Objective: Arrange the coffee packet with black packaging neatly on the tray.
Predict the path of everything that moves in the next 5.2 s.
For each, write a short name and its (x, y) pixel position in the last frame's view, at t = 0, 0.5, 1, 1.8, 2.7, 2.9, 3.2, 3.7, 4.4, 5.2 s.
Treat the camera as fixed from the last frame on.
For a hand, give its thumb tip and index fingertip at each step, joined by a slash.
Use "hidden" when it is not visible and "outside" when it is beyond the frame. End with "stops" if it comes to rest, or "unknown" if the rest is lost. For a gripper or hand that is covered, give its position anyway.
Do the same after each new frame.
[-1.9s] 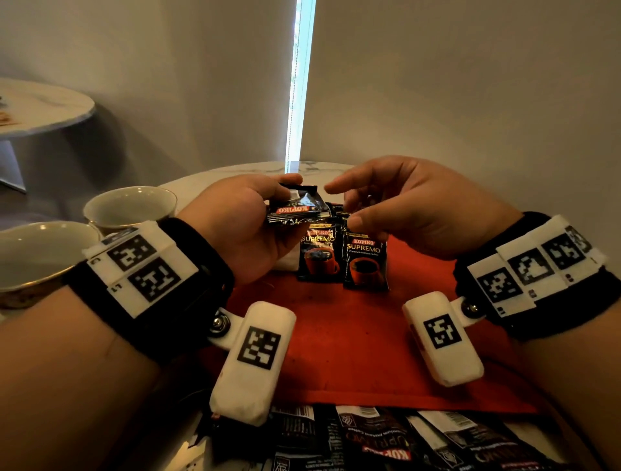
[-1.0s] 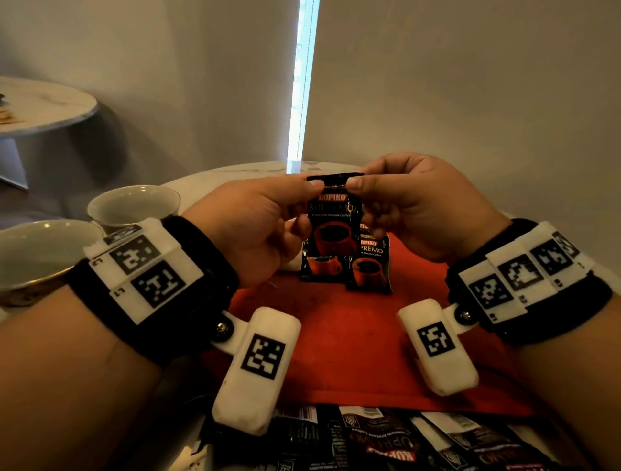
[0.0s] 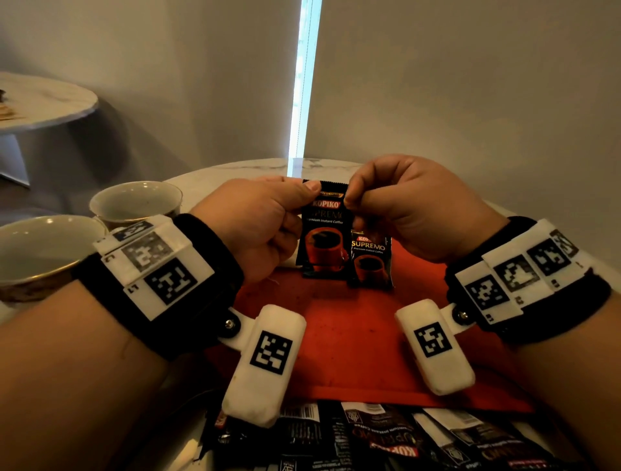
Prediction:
black Kopiko coffee packet: (325, 227) (328, 248) (338, 253) (341, 253) (326, 256) (322, 256) (324, 258) (324, 258) hidden hidden
stack of black coffee packets: hidden hidden hidden hidden hidden hidden hidden hidden outside (501, 453)
left hand: (317, 185)/(309, 190) (321, 202)/(327, 206) (327, 214)/(342, 228) (329, 222)/(335, 233) (317, 211)/(324, 216) (314, 199)/(322, 205) (301, 179)/(312, 187) (263, 131)/(283, 148) (341, 78)/(368, 104) (335, 152)/(371, 182)
right hand: (350, 206)/(351, 196) (351, 230)/(338, 226) (338, 226)/(338, 226) (344, 218)/(343, 216) (332, 232)/(325, 234) (333, 236)/(325, 236) (353, 213)/(343, 222) (359, 213)/(352, 226) outside/(430, 440) outside/(462, 427)

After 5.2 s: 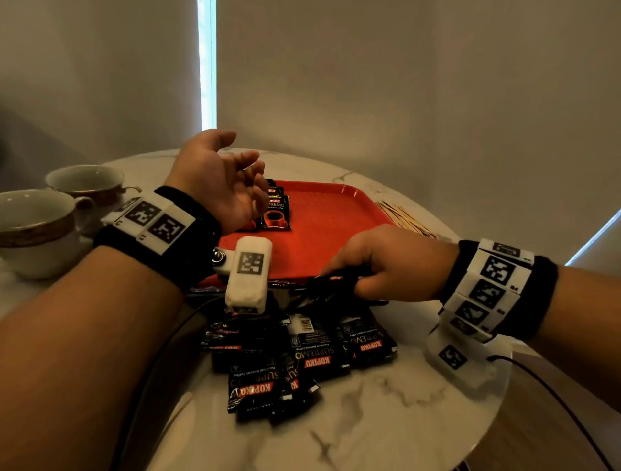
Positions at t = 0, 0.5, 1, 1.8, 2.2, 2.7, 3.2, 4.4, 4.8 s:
stack of black coffee packets: (335, 283) (325, 280) (358, 154) (266, 176) (261, 178) (257, 180) (261, 172) (294, 173) (210, 141)
small bunch of black coffee packets: (366, 338) (366, 338) (366, 338) (366, 338) (349, 330) (328, 323) (352, 255) hidden hidden
left hand: (237, 140)/(260, 157) (237, 141)/(260, 158) (246, 133)/(271, 159) (269, 150)/(279, 163) (262, 136)/(263, 159) (263, 142)/(263, 160) (258, 125)/(263, 150) (300, 140)/(331, 152) (205, 104)/(224, 122)
right hand: (352, 284)/(317, 276) (339, 280)/(315, 281) (368, 163)/(356, 158) (359, 340)/(312, 270) (367, 370)/(313, 297) (354, 326)/(322, 307) (370, 262)/(348, 254) (274, 212)/(301, 150) (297, 209)/(320, 201)

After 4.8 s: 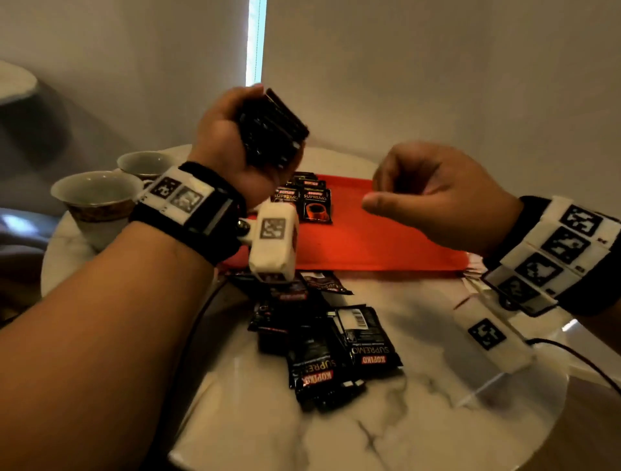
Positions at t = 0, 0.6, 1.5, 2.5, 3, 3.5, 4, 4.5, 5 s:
stack of black coffee packets: (271, 129) (270, 143) (275, 149) (283, 163) (323, 174) (325, 173) (323, 177) (285, 152) (275, 148)
handful of black coffee packets: (322, 371) (323, 374) (364, 320) (411, 271) (368, 155) hidden hidden hidden hidden
black coffee packet with barcode: hidden hidden hidden (397, 291) (389, 284) (389, 284) (389, 284) (380, 287) (379, 287)
left hand: (271, 92)/(286, 111) (267, 108)/(281, 126) (273, 113)/(285, 132) (291, 130)/(293, 141) (343, 145)/(353, 158) (338, 136)/(363, 154) (337, 145)/(348, 160) (289, 116)/(306, 133) (278, 113)/(295, 131)
right hand: (361, 198)/(378, 192) (336, 415)/(320, 415) (347, 365)/(336, 322) (429, 272)/(425, 271) (380, 155)/(376, 146) (322, 215)/(346, 159) (336, 207)/(349, 154) (388, 303)/(374, 281) (386, 302)/(369, 280)

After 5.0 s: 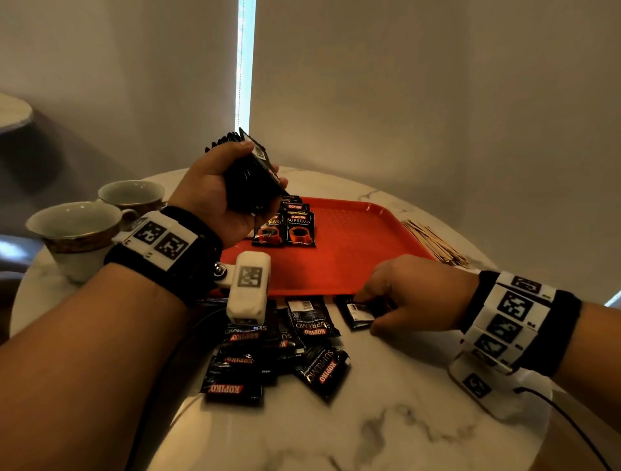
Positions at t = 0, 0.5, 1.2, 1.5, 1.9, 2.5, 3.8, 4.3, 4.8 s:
stack of black coffee packets: (251, 178) (250, 179) (247, 175) (257, 179) (255, 147) (228, 176) (214, 180) (203, 180) (216, 191)
black coffee packet with barcode: (359, 312) (345, 312) (348, 335) (341, 328) stops
black Kopiko coffee packet: hidden hidden hidden hidden hidden hidden (254, 149) (236, 214) (232, 226)
left hand: (253, 146)/(272, 161) (253, 146)/(268, 159) (249, 140)/(261, 154) (260, 143)/(282, 163) (254, 109)/(283, 125) (227, 144)/(260, 158) (220, 161)/(225, 166) (208, 156)/(212, 164) (226, 172)/(236, 189)
right hand: (365, 327)/(348, 305) (351, 319)/(348, 316) (340, 317)/(357, 316) (313, 214)/(321, 181) (260, 180)/(261, 131) (234, 201)/(242, 164) (262, 154)/(256, 149) (243, 205)/(242, 195) (245, 215)/(238, 202)

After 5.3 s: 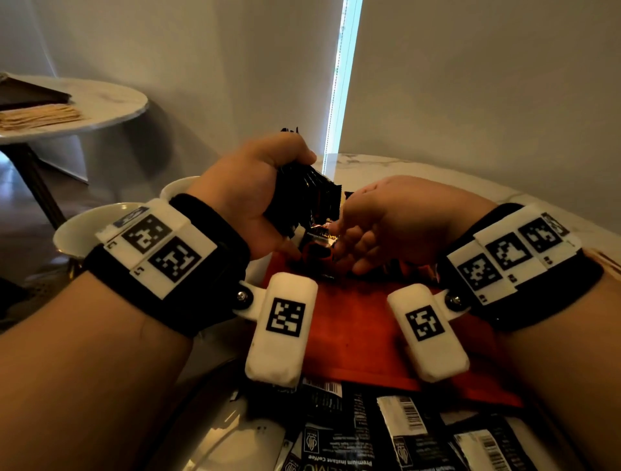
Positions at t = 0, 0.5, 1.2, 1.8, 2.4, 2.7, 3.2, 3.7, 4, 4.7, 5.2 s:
stack of black coffee packets: (303, 194) (298, 186) (306, 192) (306, 191) (303, 179) (310, 176) (300, 163) (290, 165) (294, 174) (302, 184) (298, 183)
black Kopiko coffee packet: hidden hidden hidden hidden hidden hidden (349, 165) (348, 177) (326, 232) (319, 247) (320, 251)
left hand: (316, 166)/(326, 185) (310, 154)/(308, 167) (317, 160)/(312, 169) (322, 156)/(321, 171) (306, 138)/(311, 152) (304, 128)/(347, 154) (306, 123)/(321, 140) (297, 121)/(301, 143) (305, 134)/(309, 156) (315, 150)/(313, 172) (309, 148)/(310, 164)
right hand: (342, 227)/(332, 236) (340, 233)/(321, 240) (339, 234)/(321, 237) (342, 248)/(327, 235) (327, 211)/(319, 135) (339, 191)/(317, 136) (348, 189)/(317, 136) (362, 174)/(374, 160) (351, 213)/(340, 204) (342, 231)/(334, 219) (346, 218)/(337, 205)

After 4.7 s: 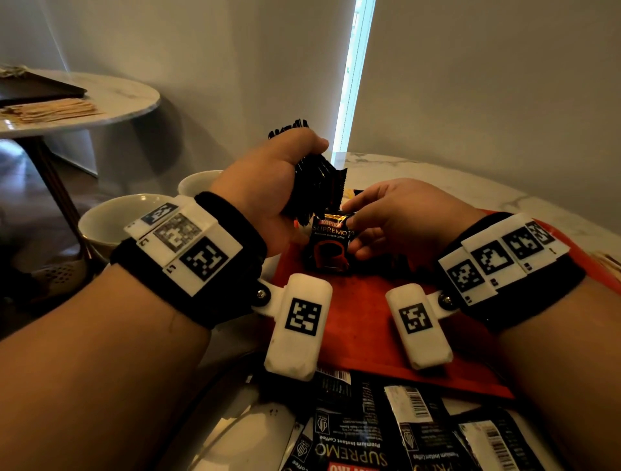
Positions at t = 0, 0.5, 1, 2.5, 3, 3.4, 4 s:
stack of black coffee packets: (314, 182) (311, 180) (320, 168) (303, 178) (309, 177) (311, 175) (288, 168)
black Kopiko coffee packet: hidden hidden hidden (360, 137) (364, 182) (347, 191) (344, 202)
left hand: (328, 148)/(325, 170) (323, 146)/(322, 162) (314, 121)/(343, 142) (315, 149)/(318, 152) (334, 155)/(342, 163) (339, 166)/(348, 169) (319, 126)/(300, 144)
right hand: (351, 228)/(344, 216) (356, 215)/(347, 203) (348, 187)/(338, 132) (394, 125)/(391, 117) (374, 155)/(368, 150) (354, 158)/(350, 143) (351, 202)/(351, 189)

